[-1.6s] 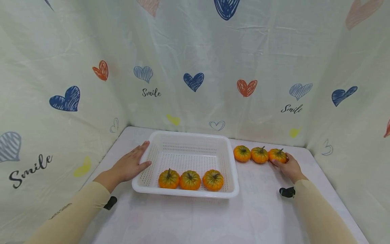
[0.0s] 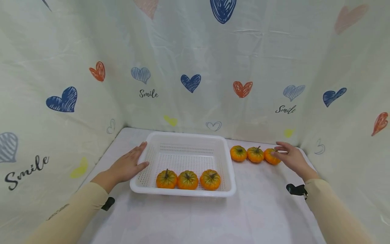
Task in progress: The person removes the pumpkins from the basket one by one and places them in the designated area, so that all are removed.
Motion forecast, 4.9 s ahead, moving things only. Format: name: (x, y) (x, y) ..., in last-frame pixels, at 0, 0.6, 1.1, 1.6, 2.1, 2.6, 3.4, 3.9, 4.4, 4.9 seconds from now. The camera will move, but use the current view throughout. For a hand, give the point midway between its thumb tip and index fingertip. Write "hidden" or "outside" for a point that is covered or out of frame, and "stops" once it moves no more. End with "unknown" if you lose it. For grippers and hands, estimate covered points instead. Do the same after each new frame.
small orange pumpkin: (166, 180) (166, 180) (166, 180) (166, 180) (166, 180) (166, 180) (166, 177) (166, 176) (166, 176) (168, 164)
right hand: (274, 148) (220, 129) (182, 144) (172, 160) (168, 171) (166, 176) (166, 176) (165, 175) (162, 178) (164, 166)

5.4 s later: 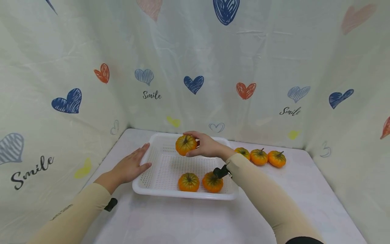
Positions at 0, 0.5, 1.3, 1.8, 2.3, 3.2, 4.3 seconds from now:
small orange pumpkin: (186, 145) (221, 137) (248, 151) (251, 162) (250, 170) (249, 173) (246, 171)
right hand: (183, 146) (218, 136) (247, 151) (250, 161) (249, 169) (247, 172) (245, 171)

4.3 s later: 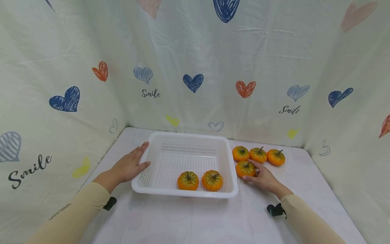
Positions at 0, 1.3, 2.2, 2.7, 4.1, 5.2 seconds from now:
right hand: (245, 170) (246, 171) (248, 147) (210, 140) (184, 180) (184, 180)

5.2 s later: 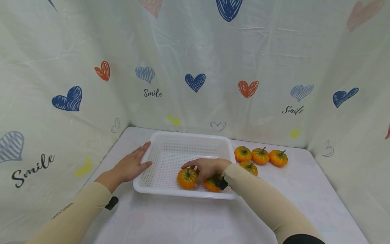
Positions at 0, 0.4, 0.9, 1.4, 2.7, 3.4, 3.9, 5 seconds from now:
small orange pumpkin: (188, 178) (187, 177) (185, 168) (186, 156) (238, 148) (260, 158) (269, 163) (270, 171)
right hand: (185, 180) (185, 179) (183, 169) (184, 157) (238, 148) (261, 158) (270, 163) (271, 172)

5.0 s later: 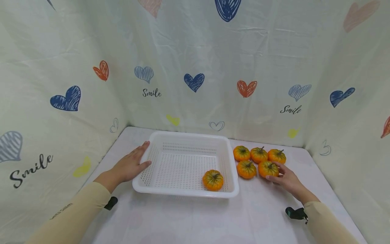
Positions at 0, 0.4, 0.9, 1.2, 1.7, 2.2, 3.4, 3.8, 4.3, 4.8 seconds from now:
right hand: (269, 171) (269, 172) (268, 173) (268, 173) (268, 173) (269, 174) (225, 142) (204, 156) (201, 166) (201, 172)

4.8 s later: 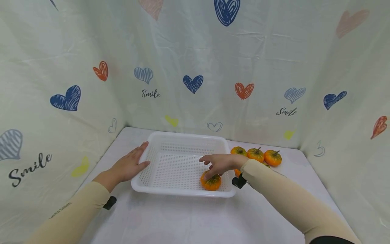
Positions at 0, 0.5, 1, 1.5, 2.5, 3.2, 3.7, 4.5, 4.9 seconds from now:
small orange pumpkin: (211, 181) (201, 183) (193, 182) (192, 182) (190, 182) (189, 171) (196, 157) (226, 147) (243, 151)
right hand: (199, 172) (191, 174) (186, 171) (190, 180) (186, 184) (185, 172) (193, 158) (223, 147) (241, 150)

